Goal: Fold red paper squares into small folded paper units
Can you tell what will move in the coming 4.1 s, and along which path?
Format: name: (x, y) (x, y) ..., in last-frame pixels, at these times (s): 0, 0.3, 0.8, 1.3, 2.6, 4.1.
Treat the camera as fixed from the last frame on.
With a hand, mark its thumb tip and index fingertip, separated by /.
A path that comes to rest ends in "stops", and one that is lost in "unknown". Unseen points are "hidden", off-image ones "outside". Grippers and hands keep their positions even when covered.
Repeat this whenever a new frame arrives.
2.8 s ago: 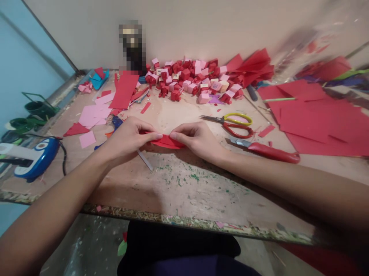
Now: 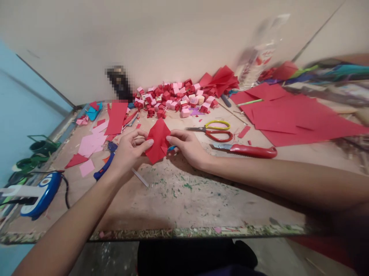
left hand: (157, 142)/(148, 139) (158, 145)/(153, 143) (159, 145)/(150, 142) (159, 144)/(148, 142) (160, 146)/(151, 144) (159, 145)/(154, 144)

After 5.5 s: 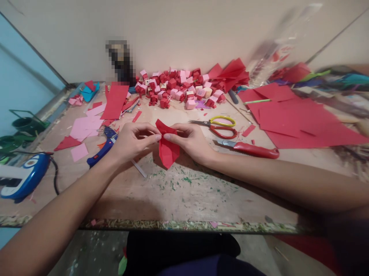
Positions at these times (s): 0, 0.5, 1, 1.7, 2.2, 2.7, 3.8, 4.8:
left hand: (162, 137)/(161, 138) (163, 137)/(165, 136) (164, 136)/(161, 134) (164, 138)/(164, 139) (165, 140)/(166, 139) (160, 135)/(157, 130) (158, 133)/(157, 136) (160, 132)/(159, 134)
right hand: (162, 134)/(162, 137) (161, 135)/(163, 137) (162, 134)/(167, 138) (161, 136)/(161, 137) (162, 136)/(162, 140) (161, 135)/(163, 138) (163, 135)/(167, 133) (162, 139)/(159, 127)

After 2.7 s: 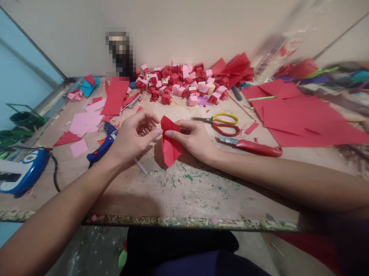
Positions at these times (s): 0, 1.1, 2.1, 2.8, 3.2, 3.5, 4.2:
folded red paper square: (171, 141) (164, 139) (167, 138) (169, 140) (164, 135) (161, 134) (165, 139)
left hand: (162, 131)/(159, 126) (159, 129)/(159, 132) (162, 128)/(160, 130) (162, 131)/(164, 133) (159, 125)/(156, 128) (157, 123)/(154, 125) (169, 124)/(163, 128)
right hand: (163, 131)/(165, 134) (165, 131)/(169, 129) (164, 135)/(161, 123) (163, 138)/(158, 130) (165, 127)/(165, 126) (165, 130)/(167, 131) (164, 133)/(166, 135)

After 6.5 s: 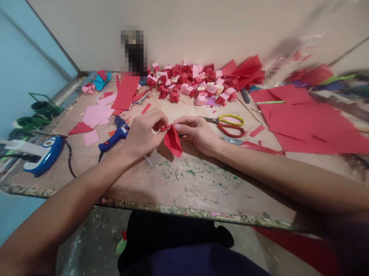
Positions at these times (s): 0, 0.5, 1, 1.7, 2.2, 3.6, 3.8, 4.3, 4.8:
folded red paper square: (173, 140) (175, 138) (169, 142) (167, 143) (171, 130) (172, 117) (172, 117) (172, 117) (170, 121)
left hand: (168, 126)/(165, 130) (170, 125)/(169, 130) (166, 128)/(168, 130) (167, 129)/(170, 133) (167, 127)/(165, 128) (174, 126)/(169, 124) (173, 126)/(168, 124) (172, 125)/(169, 124) (170, 123)/(163, 119)
right hand: (172, 127)/(173, 126) (174, 124)/(176, 124) (171, 127)/(173, 127) (168, 130)/(173, 130) (169, 132)/(171, 124) (175, 125)/(179, 122) (175, 123)/(179, 122) (176, 124)/(179, 123) (174, 126)/(178, 127)

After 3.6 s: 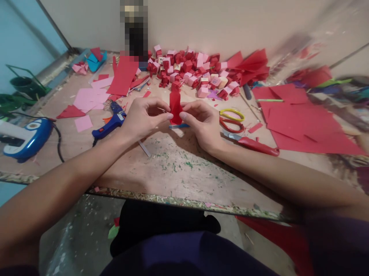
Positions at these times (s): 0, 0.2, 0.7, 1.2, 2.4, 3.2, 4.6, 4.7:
folded red paper square: (175, 106) (175, 105) (175, 105) (173, 110) (180, 116) (173, 118) (174, 121) (171, 120)
left hand: (177, 116)/(170, 113) (176, 115)/(170, 113) (175, 114)/(171, 113) (172, 112)/(165, 108) (176, 120)/(175, 117) (172, 117)/(171, 118) stops
right hand: (178, 114)/(182, 112) (178, 112)/(182, 112) (178, 113)/(182, 113) (177, 116)/(180, 117) (174, 116)/(176, 118) (171, 120)/(172, 118) (170, 118)/(181, 116) (171, 116)/(178, 117)

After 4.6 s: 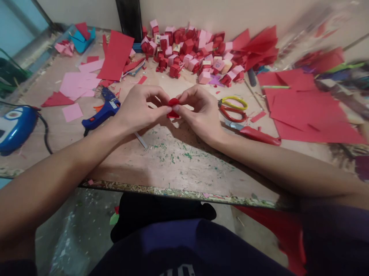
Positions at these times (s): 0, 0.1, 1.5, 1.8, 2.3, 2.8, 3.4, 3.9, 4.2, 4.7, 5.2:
folded red paper square: (173, 108) (169, 107) (167, 111) (166, 112) (167, 112) (166, 111) (175, 105) (174, 107) (173, 108) (170, 110) (167, 113)
left hand: (174, 108)/(171, 107) (175, 106)/(170, 106) (166, 105)/(169, 108) (170, 105)/(169, 111) (164, 107)/(172, 111) (165, 105)/(171, 107) (177, 99)/(171, 102) (172, 102)/(172, 105) (173, 102)/(170, 107) (171, 106)/(170, 110) (167, 106)/(169, 114)
right hand: (169, 105)/(181, 103) (169, 103)/(177, 104) (168, 105)/(170, 107) (168, 108)/(169, 107) (168, 107)/(171, 108) (168, 106)/(171, 107) (174, 96)/(178, 98) (174, 96)/(177, 99) (173, 98)/(176, 101) (169, 104)/(174, 104) (167, 108)/(172, 107)

